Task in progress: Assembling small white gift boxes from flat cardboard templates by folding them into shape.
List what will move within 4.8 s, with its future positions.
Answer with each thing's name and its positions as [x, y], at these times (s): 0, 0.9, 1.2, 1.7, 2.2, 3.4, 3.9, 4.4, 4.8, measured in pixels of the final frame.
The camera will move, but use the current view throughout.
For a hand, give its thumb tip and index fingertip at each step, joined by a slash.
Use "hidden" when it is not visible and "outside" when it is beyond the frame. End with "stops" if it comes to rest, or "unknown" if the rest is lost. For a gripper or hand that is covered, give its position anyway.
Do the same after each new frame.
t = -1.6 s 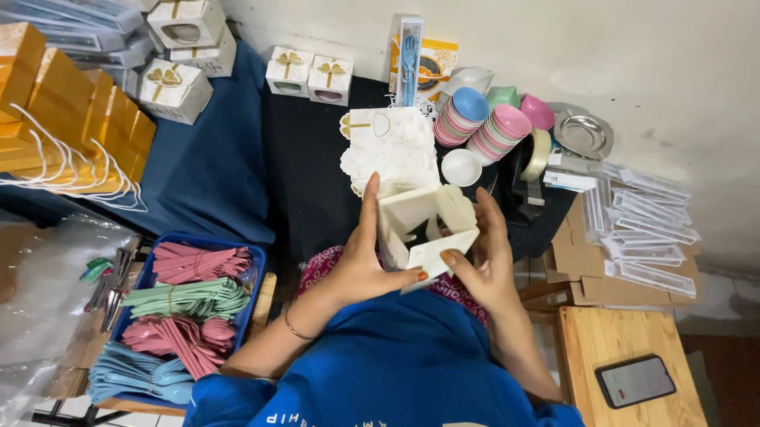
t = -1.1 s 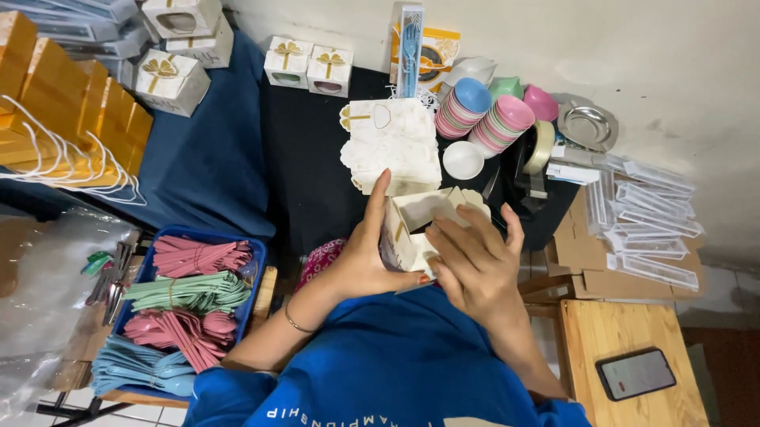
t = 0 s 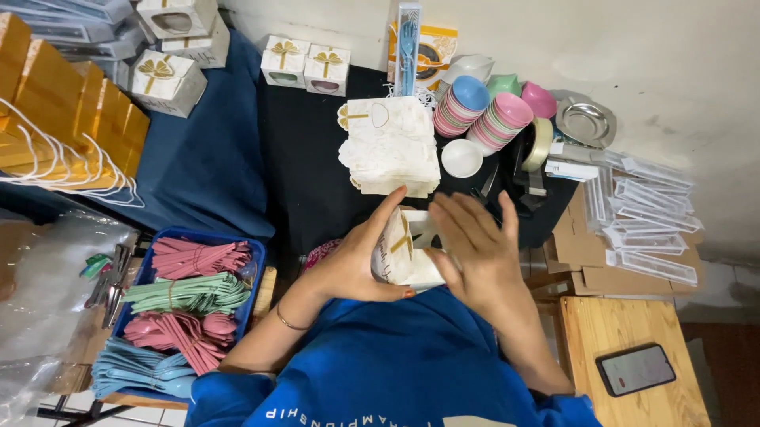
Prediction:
white cardboard gift box with gold bow print: [411, 248] [394, 246] [391, 254] [398, 255] [406, 259] [401, 243] [410, 263] [409, 284] [409, 289]
left hand: [412, 295]/[405, 188] [367, 270]/[367, 168] [349, 248]/[389, 173] [347, 253]/[411, 169] [383, 223]/[418, 169] [386, 222]/[411, 203] [385, 270]/[424, 198] [393, 290]/[430, 220] [396, 297]/[434, 223]
right hand: [424, 252]/[433, 208] [485, 237]/[488, 212] [439, 266]/[438, 221] [442, 253]/[470, 175] [444, 250]/[443, 242] [424, 259]/[422, 240] [483, 237]/[449, 205] [440, 253]/[429, 248] [433, 279]/[429, 245]

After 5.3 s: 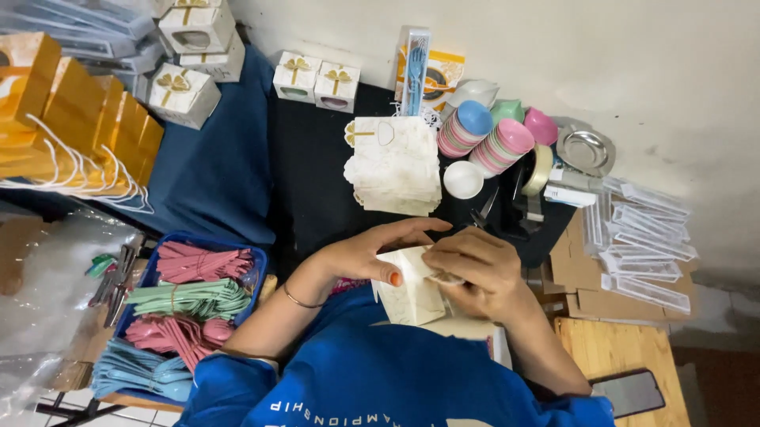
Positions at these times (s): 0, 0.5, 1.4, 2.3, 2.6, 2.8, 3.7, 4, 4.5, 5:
white cardboard gift box with gold bow print: [413, 285] [436, 194] [439, 147] [448, 157] [457, 161] [442, 164] [369, 124] [384, 125] [435, 150] [444, 202]
left hand: [399, 283]/[447, 221] [403, 162]/[432, 175] [402, 111]/[437, 148] [448, 198]/[427, 134] [463, 202]/[427, 142] [452, 204]/[410, 144] [361, 157]/[357, 111] [373, 153]/[374, 109] [431, 191]/[418, 126] [443, 235]/[433, 173]
right hand: [429, 274]/[422, 260] [544, 176]/[505, 149] [484, 145]/[475, 129] [505, 161]/[489, 157] [480, 180]/[468, 176] [461, 183]/[452, 177] [442, 161]/[435, 155] [440, 153]/[435, 145] [458, 181]/[470, 140] [469, 211]/[462, 202]

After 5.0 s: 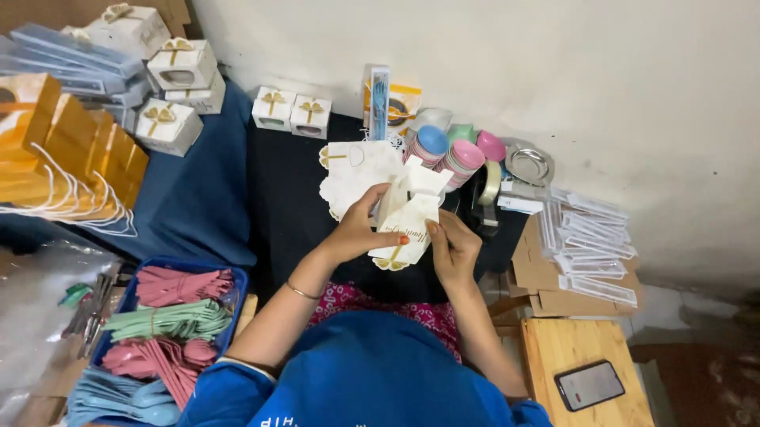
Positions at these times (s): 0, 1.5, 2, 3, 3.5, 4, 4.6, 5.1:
white cardboard gift box with gold bow print: [407, 216] [405, 230] [411, 245] [399, 239] [401, 251] [395, 243] [403, 258] [402, 259]
left hand: [408, 244]/[397, 191] [405, 267]/[382, 203] [410, 283]/[394, 214] [402, 280]/[376, 212] [403, 297]/[386, 217] [401, 286]/[377, 212] [398, 301]/[387, 224] [397, 303]/[383, 224]
right hand: [429, 222]/[423, 215] [453, 249]/[442, 228] [448, 249]/[445, 244] [421, 257]/[417, 248] [422, 258]/[415, 247] [400, 277]/[399, 271] [431, 257]/[439, 215] [445, 254]/[437, 224]

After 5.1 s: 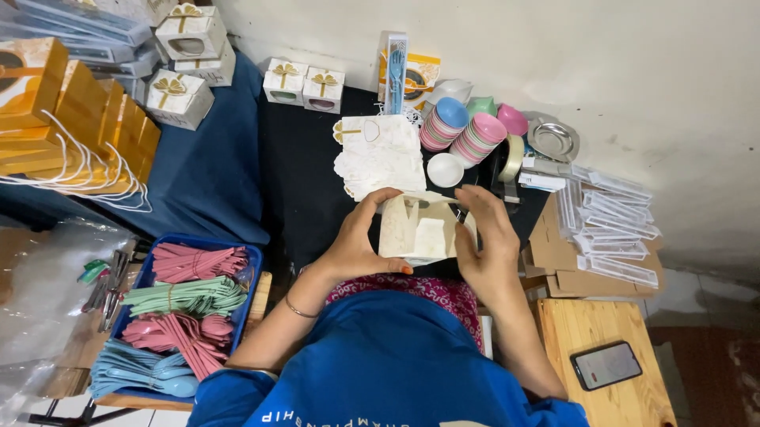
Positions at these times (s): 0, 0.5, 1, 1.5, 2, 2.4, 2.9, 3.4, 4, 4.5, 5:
white cardboard gift box with gold bow print: [419, 228] [409, 234] [411, 237] [422, 246] [428, 255] [427, 254] [417, 222] [411, 214] [420, 215] stops
left hand: [414, 273]/[399, 193] [412, 275]/[398, 195] [409, 276]/[398, 199] [408, 288]/[402, 206] [415, 297]/[415, 221] [400, 302]/[404, 217] [405, 275]/[384, 194] [405, 267]/[374, 189] [419, 274]/[386, 199] [421, 264]/[423, 218] [419, 267]/[412, 223]
right hand: [464, 224]/[458, 191] [445, 234]/[428, 223] [447, 253]/[430, 228] [456, 243]/[447, 218] [461, 222]/[453, 204] [449, 215]/[455, 177] [480, 250]/[485, 220] [430, 257]/[438, 238] [453, 243]/[446, 240] [460, 237]/[456, 234] [452, 246]/[448, 241]

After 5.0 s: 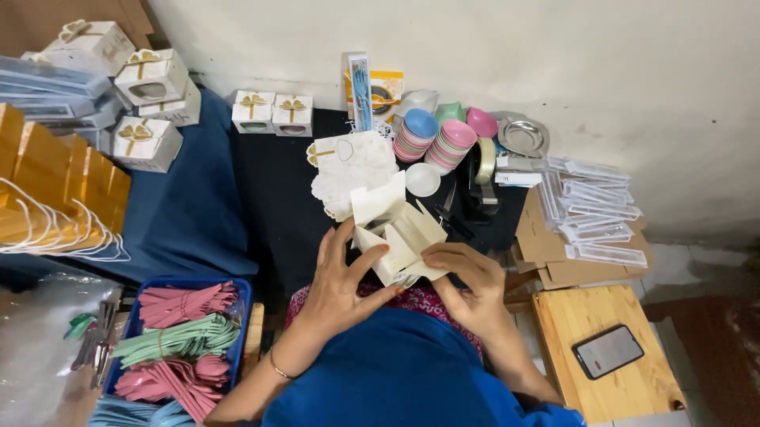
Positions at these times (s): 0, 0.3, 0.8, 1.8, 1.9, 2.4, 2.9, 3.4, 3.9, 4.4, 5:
white cardboard gift box with gold bow print: [398, 235] [397, 236] [395, 238] [404, 258] [403, 260] [402, 272] [405, 276] [400, 270] [396, 261] [403, 248] [404, 246]
left hand: [401, 286]/[387, 245] [396, 283]/[385, 249] [392, 283]/[382, 250] [393, 310]/[390, 268] [392, 311]/[389, 270] [395, 316]/[389, 285] [399, 322]/[390, 270] [396, 312]/[390, 276] [400, 305]/[405, 289] [398, 293]/[402, 284] [393, 298]/[375, 250]
right hand: [428, 263]/[424, 259] [426, 269]/[423, 266] [425, 277]/[419, 275] [424, 293]/[421, 278] [422, 293]/[420, 281] [426, 305]/[417, 291] [435, 310]/[422, 300] [435, 295]/[435, 285] [418, 287]/[430, 229] [416, 270]/[430, 221] [415, 264]/[426, 213]

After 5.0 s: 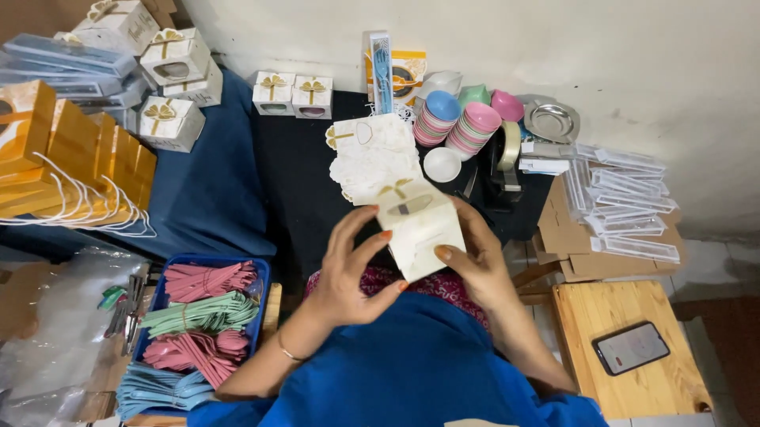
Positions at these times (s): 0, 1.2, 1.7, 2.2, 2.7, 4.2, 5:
white cardboard gift box with gold bow print: [422, 229] [409, 253] [409, 257] [397, 234] [397, 236] [413, 292] [413, 291]
left hand: [409, 281]/[392, 231] [411, 292]/[410, 250] [412, 294]/[409, 255] [411, 266]/[397, 239] [421, 289]/[408, 251] [412, 292]/[410, 262] [413, 288]/[411, 255]
right hand: [432, 247]/[445, 196] [432, 257]/[440, 245] [438, 263]/[447, 252] [412, 285]/[429, 218] [385, 286]/[416, 216] [412, 321]/[411, 264] [409, 323]/[412, 266]

